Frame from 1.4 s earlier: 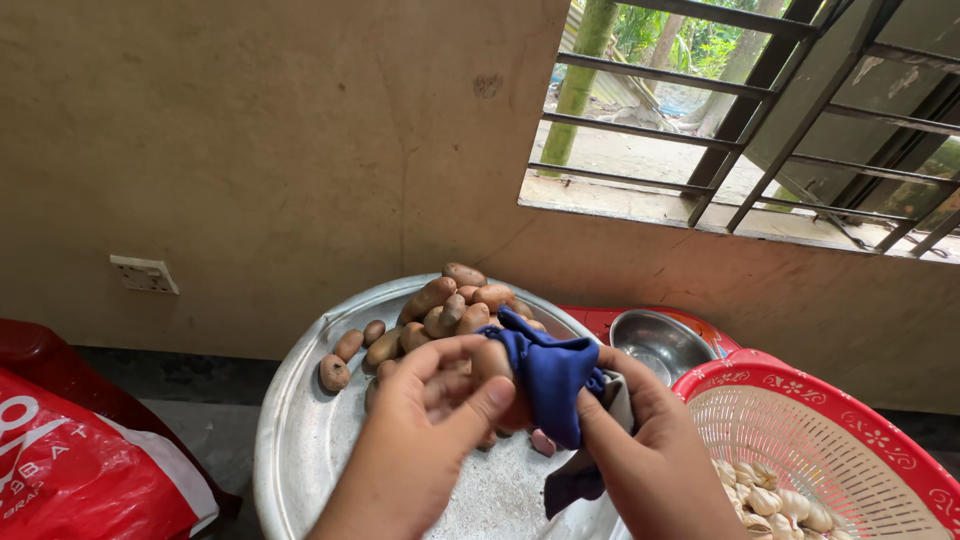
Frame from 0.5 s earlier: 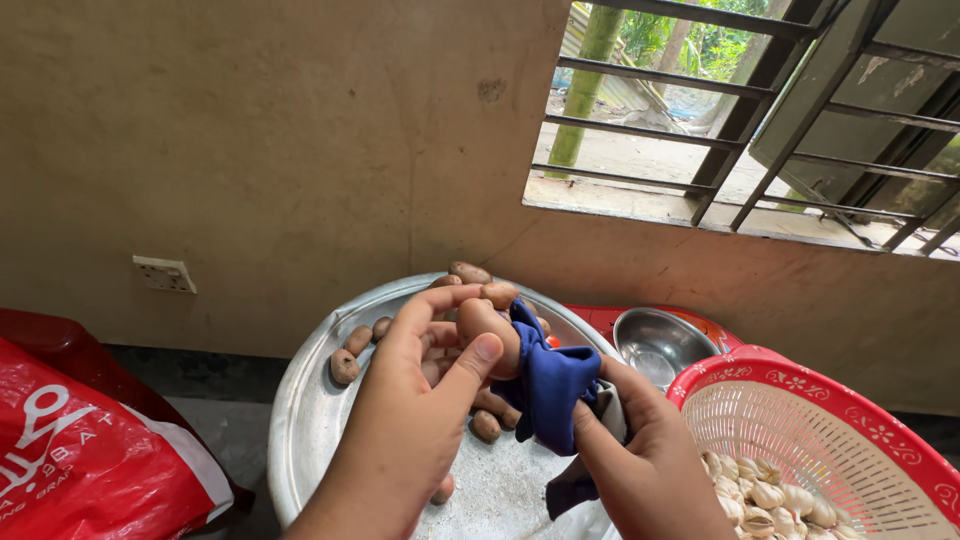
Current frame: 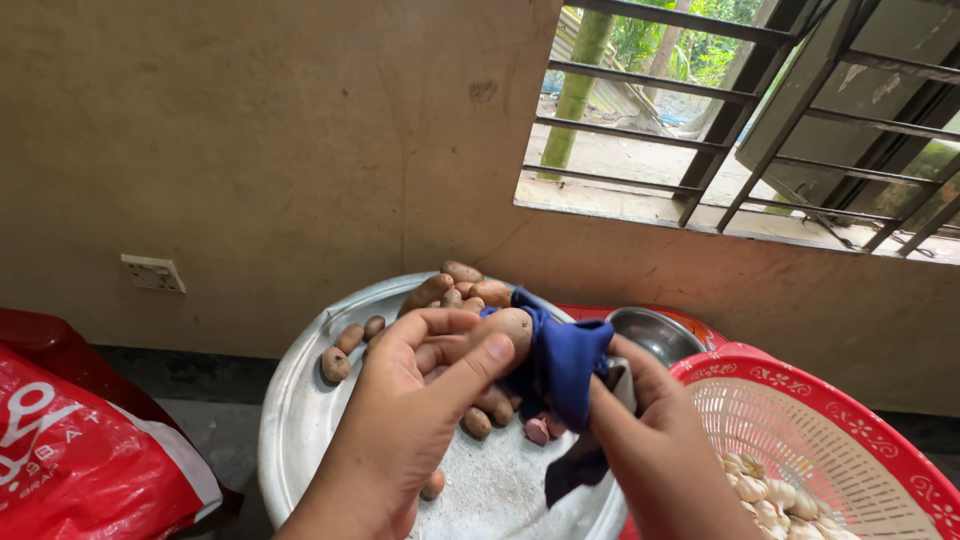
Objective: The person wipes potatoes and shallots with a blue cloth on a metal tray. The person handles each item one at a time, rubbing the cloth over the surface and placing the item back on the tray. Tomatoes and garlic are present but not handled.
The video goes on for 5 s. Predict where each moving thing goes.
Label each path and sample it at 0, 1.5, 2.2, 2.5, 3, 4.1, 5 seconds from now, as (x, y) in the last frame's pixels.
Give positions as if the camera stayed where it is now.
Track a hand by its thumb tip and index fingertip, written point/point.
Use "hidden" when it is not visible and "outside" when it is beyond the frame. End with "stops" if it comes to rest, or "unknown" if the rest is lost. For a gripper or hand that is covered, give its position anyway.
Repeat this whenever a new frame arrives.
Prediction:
light brown oval potato: (501, 336) (517, 420) (509, 393) (490, 373) (516, 364) (512, 352) (533, 389)
blue and grey cloth: (566, 370) (560, 408) (556, 390) (554, 421) (583, 414) (588, 403) (584, 418)
left hand: (497, 343)/(484, 329) (546, 457)/(520, 392) (536, 414)/(514, 363) (508, 405)/(483, 351) (551, 394)/(513, 341) (535, 382)/(498, 342) (548, 397)/(547, 380)
right hand: (578, 378)/(562, 348) (589, 432)/(577, 382) (585, 410)/(580, 368) (578, 436)/(564, 395) (609, 433)/(597, 377) (610, 420)/(593, 372) (605, 434)/(593, 386)

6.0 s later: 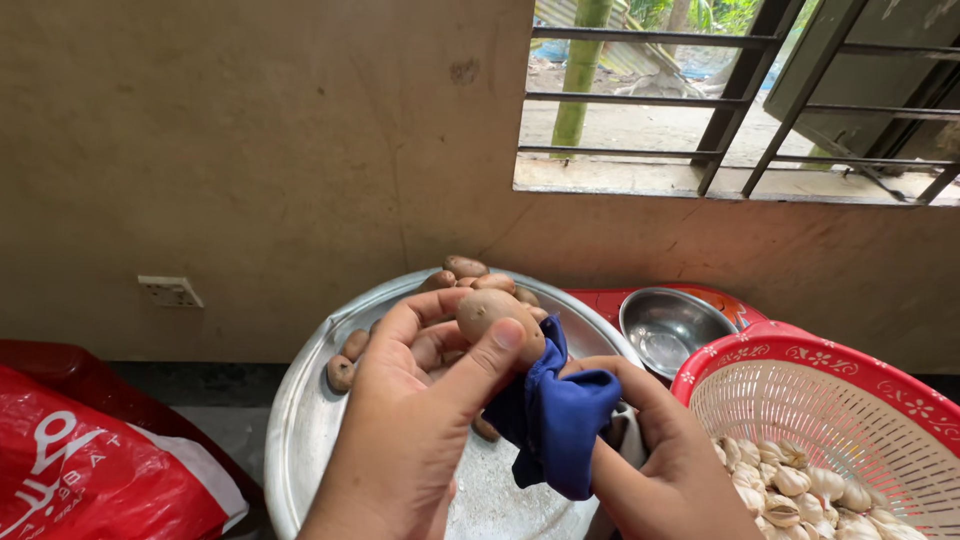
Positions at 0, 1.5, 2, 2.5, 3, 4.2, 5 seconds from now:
light brown oval potato: (499, 324) (525, 382) (513, 350) (536, 345) (545, 392) (554, 361) (490, 396)
blue and grey cloth: (561, 420) (583, 359) (617, 381) (627, 398) (643, 400) (670, 366) (569, 447)
left hand: (499, 323)/(485, 303) (557, 418)/(539, 342) (547, 369)/(513, 318) (568, 385)/(533, 306) (568, 425)/(544, 388) (584, 386)/(547, 349) (504, 409)/(504, 369)
right hand: (573, 439)/(569, 388) (584, 382)/(585, 326) (614, 397)/(623, 355) (631, 403)/(631, 355) (652, 405)/(650, 360) (684, 351)/(675, 315) (568, 457)/(576, 410)

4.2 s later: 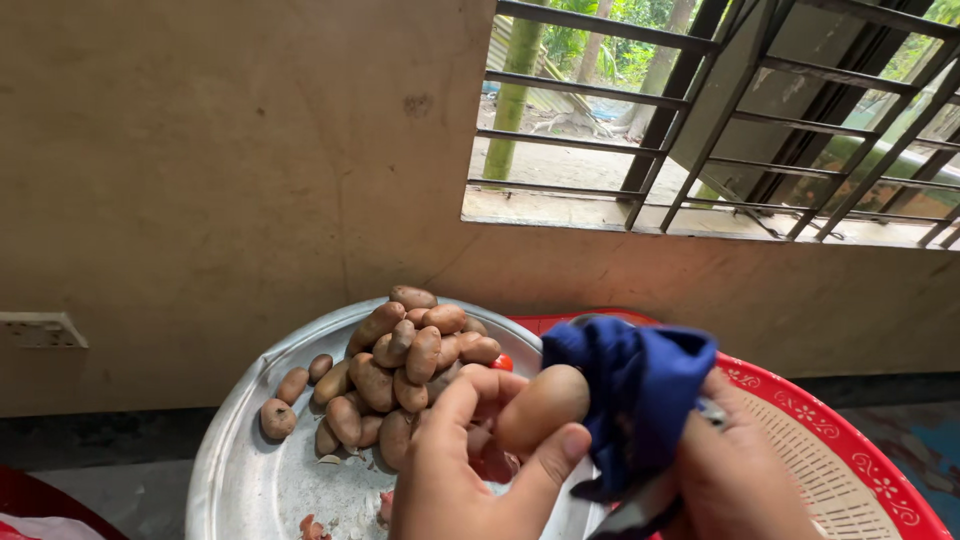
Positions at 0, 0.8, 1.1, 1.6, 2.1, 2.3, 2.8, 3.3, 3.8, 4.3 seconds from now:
light brown oval potato: (543, 408) (466, 443) (492, 463) (517, 391) (531, 444) (514, 408) (536, 434) (580, 496) (534, 469) (583, 467)
blue and grey cloth: (638, 401) (547, 489) (551, 477) (574, 491) (593, 439) (584, 480) (623, 472) (662, 459) (640, 453) (632, 442)
left hand: (578, 434)/(531, 394) (486, 458)/(476, 412) (493, 444)/(506, 438) (521, 394)/(509, 368) (573, 477)/(535, 404) (550, 442)/(510, 366) (568, 478)/(531, 384) outside/(572, 443) (562, 490)/(519, 424) (637, 505)/(577, 432)
right hand: (652, 387)/(637, 351) (547, 500)/(551, 450) (549, 488)/(543, 428) (576, 497)/(570, 439) (592, 455)/(582, 401) (573, 495)/(575, 424) (617, 490)/(584, 411) (659, 460)/(629, 393) (644, 432)/(624, 424) (667, 429)/(589, 416)

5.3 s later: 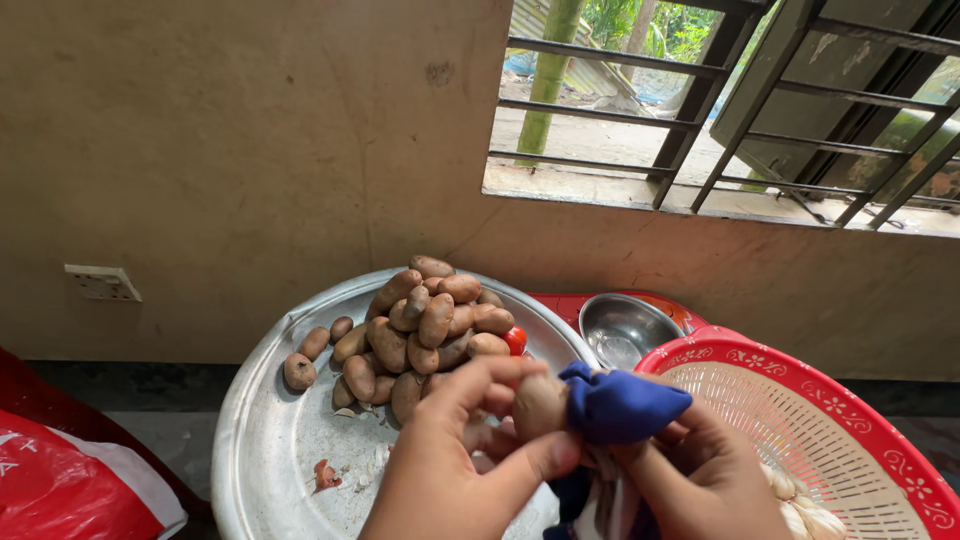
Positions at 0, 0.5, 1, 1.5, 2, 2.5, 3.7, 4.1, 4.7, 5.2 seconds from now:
light brown oval potato: (542, 408) (528, 391) (511, 394) (547, 434) (524, 375) (504, 394) (523, 382) (514, 389) (532, 435) (534, 408)
blue and grey cloth: (610, 428) (604, 429) (595, 432) (618, 392) (605, 398) (587, 399) (610, 388) (597, 414) (603, 401) (611, 380)
left hand: (570, 454)/(544, 368) (558, 424)/(525, 343) (542, 428)/(506, 348) (574, 480)/(549, 399) (541, 402)/(512, 327) (528, 425)/(499, 360) (548, 407)/(523, 347) (535, 403)/(512, 340) (561, 452)/(520, 385) (563, 436)/(538, 376)
right hand: (629, 442)/(618, 401) (610, 437)/(606, 397) (600, 440)/(597, 395) (635, 403)/(639, 352) (628, 403)/(628, 362) (606, 407)/(612, 347) (632, 384)/(640, 333) (613, 418)/(614, 368) (628, 413)/(630, 361) (631, 387)/(629, 338)

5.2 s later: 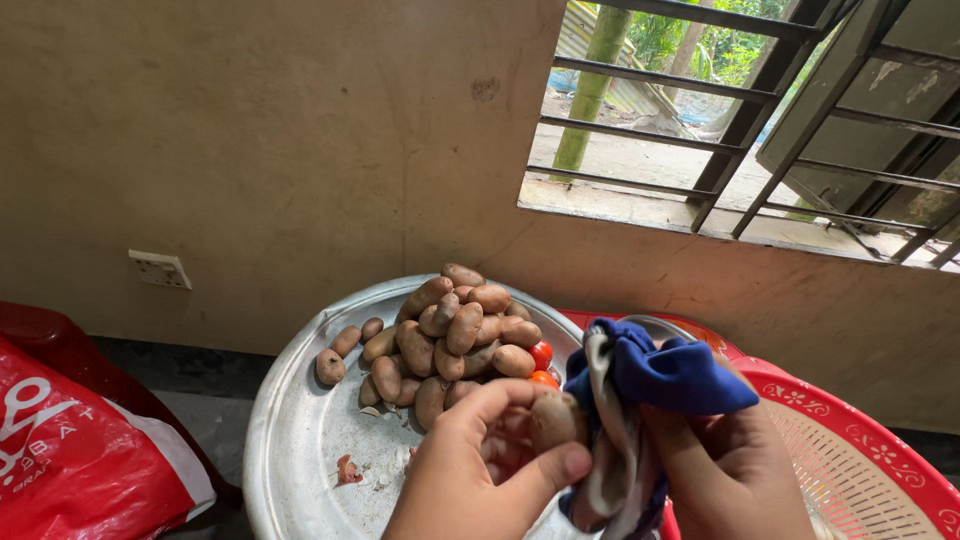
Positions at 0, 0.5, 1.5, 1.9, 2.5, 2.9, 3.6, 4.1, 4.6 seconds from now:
light brown oval potato: (557, 424) (531, 383) (568, 370) (541, 250) (542, 162) (534, 186) (592, 187) (574, 217) (551, 163)
blue and grey cloth: (638, 403) (623, 403) (634, 418) (600, 296) (604, 207) (590, 229) (642, 180) (638, 219) (595, 259)
left hand: (585, 456)/(562, 392) (554, 418)/(541, 348) (582, 413)/(567, 349) (567, 270)/(544, 236) (570, 168)/(530, 156) (564, 188)/(530, 177) (615, 188)/(599, 178) (598, 216)/(573, 201) (573, 171)/(530, 145)
right hand: (658, 412)/(658, 362) (639, 405)/(641, 351) (643, 424)/(638, 368) (608, 283)/(609, 246) (613, 170)/(619, 151) (600, 201)/(606, 191) (648, 155)/(654, 139) (646, 176)/(651, 158) (594, 226)/(593, 206)

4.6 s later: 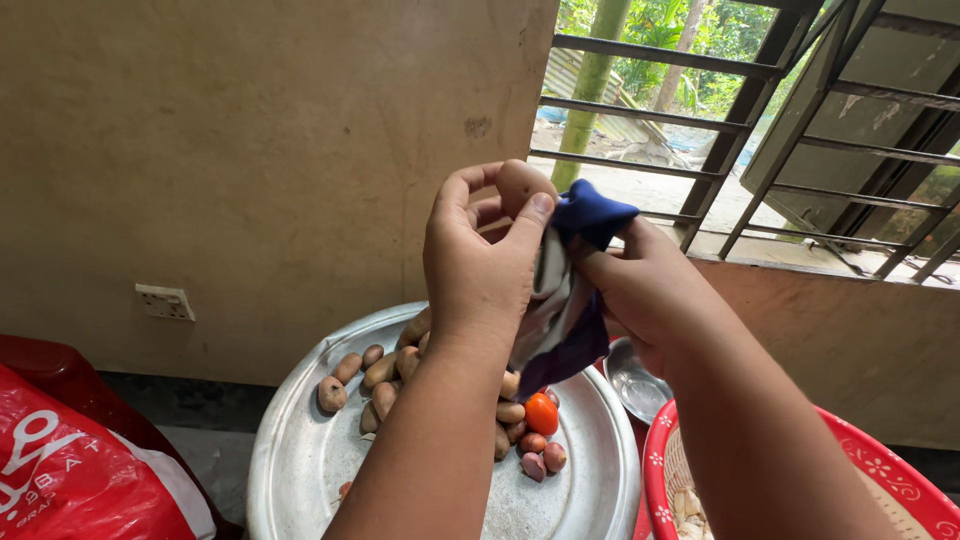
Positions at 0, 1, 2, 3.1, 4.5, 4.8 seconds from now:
light brown oval potato: (526, 189) (566, 236) (574, 240) (542, 220) (403, 388) hidden
blue and grey cloth: (573, 274) (621, 215) (632, 228) (601, 250) (444, 405) (507, 505)
left hand: (546, 196)/(509, 175) (582, 246)/(565, 221) (599, 262)/(576, 229) (561, 249)/(540, 218) (407, 407)/(394, 406) (379, 494)/(373, 485)
right hand: (570, 244)/(570, 227) (628, 180)/(632, 154) (647, 196)/(660, 173) (605, 235)/(609, 197) (452, 383)/(447, 358) (510, 476)/(510, 450)

